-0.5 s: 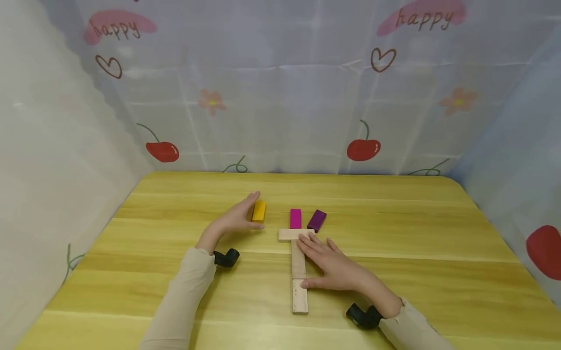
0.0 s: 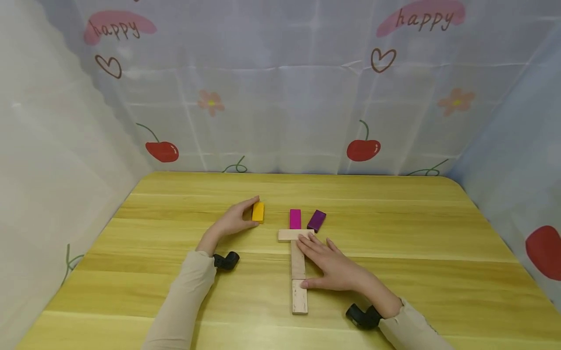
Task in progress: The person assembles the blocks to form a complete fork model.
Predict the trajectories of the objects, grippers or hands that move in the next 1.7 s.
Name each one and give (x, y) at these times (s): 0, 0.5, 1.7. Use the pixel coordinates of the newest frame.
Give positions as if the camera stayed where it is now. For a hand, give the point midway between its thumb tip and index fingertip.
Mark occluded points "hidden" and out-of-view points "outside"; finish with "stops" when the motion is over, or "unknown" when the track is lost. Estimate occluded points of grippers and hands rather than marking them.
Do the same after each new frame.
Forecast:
yellow rectangular block: (259, 211) (268, 212) (277, 218)
left hand: (261, 210) (272, 213) (278, 217)

